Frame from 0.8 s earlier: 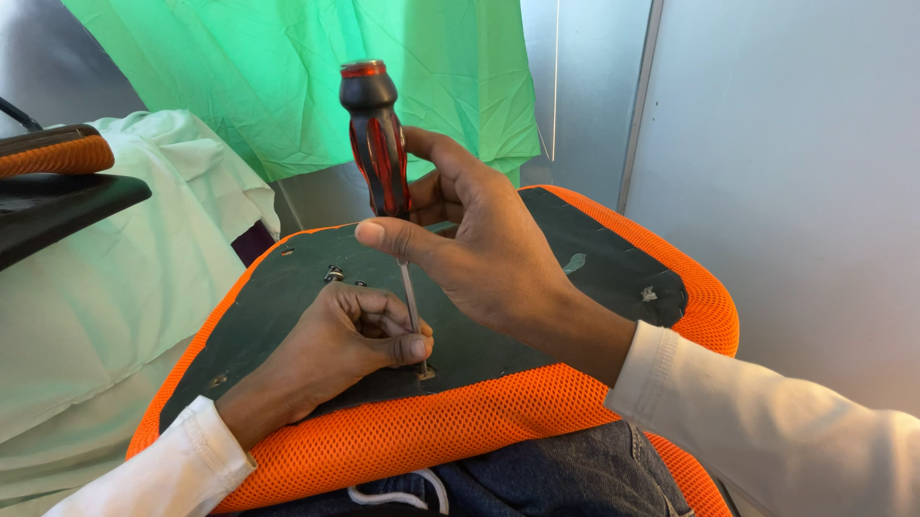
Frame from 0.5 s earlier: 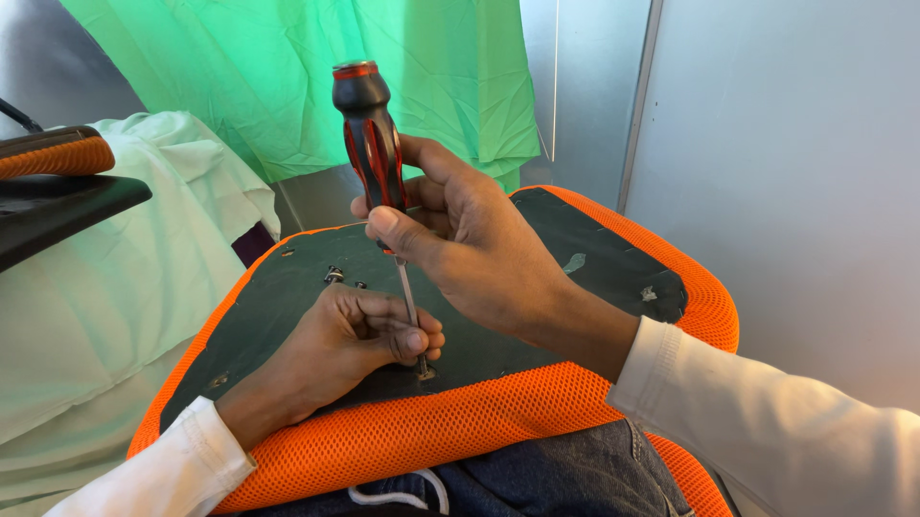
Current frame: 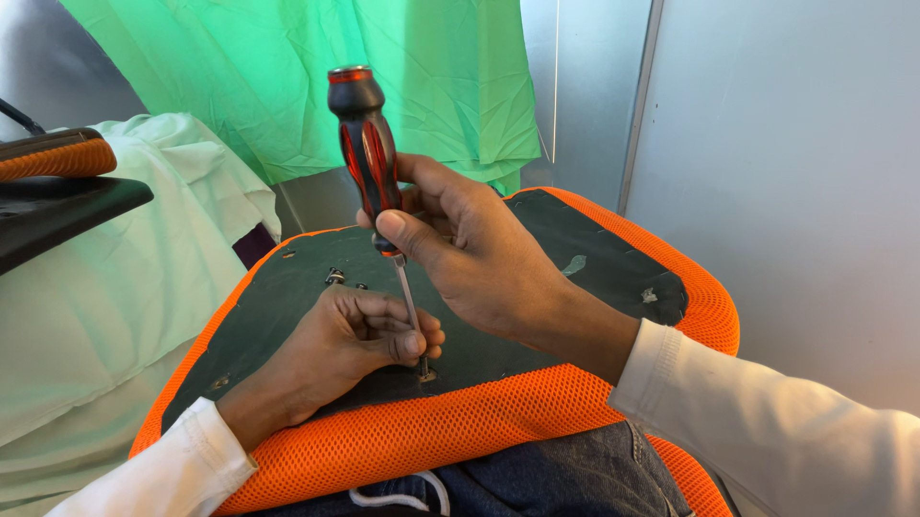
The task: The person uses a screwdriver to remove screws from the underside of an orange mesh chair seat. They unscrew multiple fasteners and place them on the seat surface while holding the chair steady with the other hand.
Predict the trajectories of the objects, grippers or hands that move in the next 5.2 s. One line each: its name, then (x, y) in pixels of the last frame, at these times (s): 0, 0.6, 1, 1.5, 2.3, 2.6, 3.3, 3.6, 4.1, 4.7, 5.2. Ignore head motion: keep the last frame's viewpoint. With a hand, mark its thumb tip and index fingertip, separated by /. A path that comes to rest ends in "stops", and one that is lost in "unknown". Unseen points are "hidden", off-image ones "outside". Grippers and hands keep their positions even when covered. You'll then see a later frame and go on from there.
red and black screwdriver: (382, 205) (384, 206) (386, 204) (384, 205) (377, 210) (396, 204) (398, 206) (405, 205) (391, 205) (389, 204) (382, 206)
left hand: (423, 341)/(435, 330) (423, 342)/(434, 329) (422, 340)/(425, 332) (425, 346)/(428, 335) (426, 348)/(433, 343) (421, 339)/(440, 319) (417, 335)/(443, 308) (423, 336)/(434, 330) (429, 342)/(442, 336) (420, 339)/(440, 330) (424, 347)/(437, 340)
right hand: (378, 218)/(364, 163) (365, 229)/(368, 166) (369, 229)/(368, 178) (368, 238)/(376, 169) (367, 238)/(365, 176) (404, 202)/(383, 150) (378, 219)/(374, 165) (371, 223)/(387, 193) (379, 207)/(370, 153) (381, 209)/(355, 147) (376, 222)/(368, 156)

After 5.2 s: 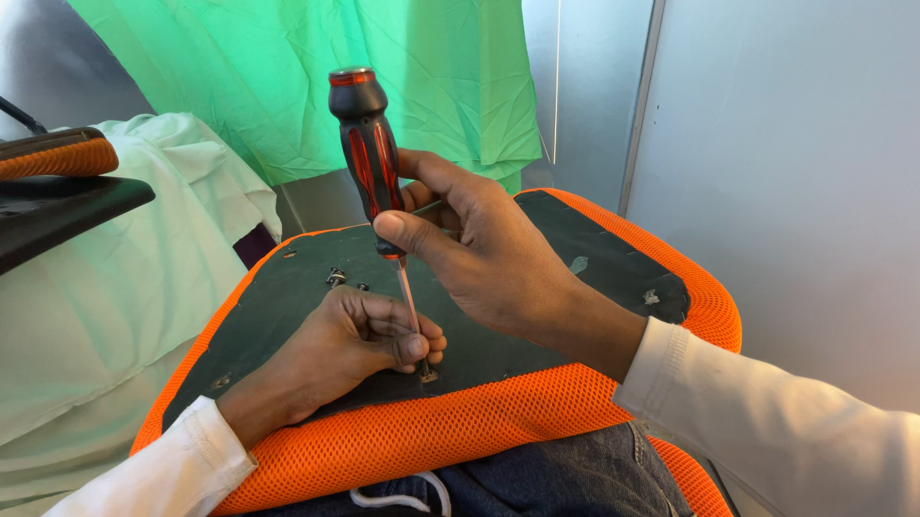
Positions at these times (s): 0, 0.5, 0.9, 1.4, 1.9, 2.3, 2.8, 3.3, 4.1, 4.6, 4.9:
red and black screwdriver: (382, 205) (395, 205) (398, 202) (394, 202) (390, 201) (395, 201) (382, 204) (409, 200) (451, 194) (468, 199) (494, 201)
dark metal screw: (424, 362) (422, 362) (424, 360) (423, 359) (424, 359) (423, 357) (424, 359) (424, 358) (417, 349) stops
left hand: (424, 347)/(437, 340) (429, 337)/(437, 340) (432, 341)/(442, 339) (427, 340)/(437, 337) (428, 342)/(436, 338) (425, 353)/(446, 336) (431, 350)/(439, 344) (430, 353)/(436, 346) (421, 330)/(437, 318) (424, 328)/(434, 311) (419, 330)/(424, 322)
right hand: (377, 221)/(369, 156) (414, 223)/(379, 152) (382, 225)/(383, 189) (372, 227)/(381, 184) (387, 215)/(371, 193) (388, 218)/(385, 189) (381, 220)/(366, 184) (415, 209)/(387, 192) (446, 211)/(437, 195) (456, 214)/(456, 203) (482, 205)/(482, 205)

